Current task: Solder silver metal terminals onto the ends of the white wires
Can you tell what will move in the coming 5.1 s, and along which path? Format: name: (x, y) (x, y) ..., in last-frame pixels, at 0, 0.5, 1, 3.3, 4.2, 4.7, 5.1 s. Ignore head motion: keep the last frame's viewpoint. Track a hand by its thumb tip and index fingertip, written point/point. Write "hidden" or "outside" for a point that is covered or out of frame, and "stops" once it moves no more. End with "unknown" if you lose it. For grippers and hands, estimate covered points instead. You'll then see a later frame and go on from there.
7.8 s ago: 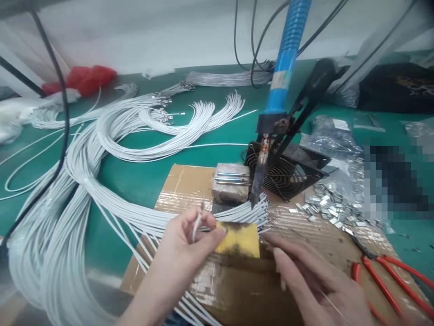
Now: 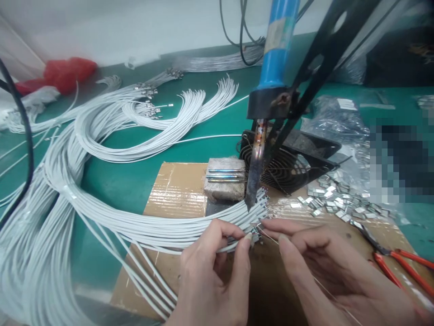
white wire with silver terminal: (232, 244) (234, 261) (234, 265) (252, 303) (229, 282) (228, 296) (232, 284)
thin solder wire: hidden (332, 310) (338, 313) hidden outside (344, 322) (341, 318)
left hand: (246, 235)/(246, 249) (243, 251)/(247, 266) (241, 255)/(247, 270) (233, 297)/(248, 304) (254, 271)/(249, 291) (263, 289)/(245, 311) (263, 282)/(246, 301)

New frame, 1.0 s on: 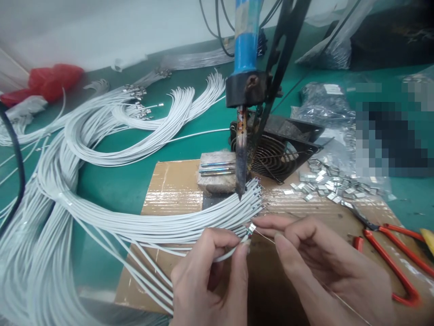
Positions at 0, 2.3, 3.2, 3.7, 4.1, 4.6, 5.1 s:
white wire with silver terminal: (229, 253) (248, 286) (224, 269) (225, 282) (228, 271) (235, 255) (217, 259)
thin solder wire: (325, 285) hidden (319, 304) (333, 294) (330, 290) (320, 291) (310, 291)
left hand: (235, 243)/(242, 256) (230, 283)/(244, 287) (248, 256)/(244, 275) (257, 272)/(241, 294) (257, 266)/(241, 284) (252, 246)/(234, 271) (248, 245)/(238, 254)

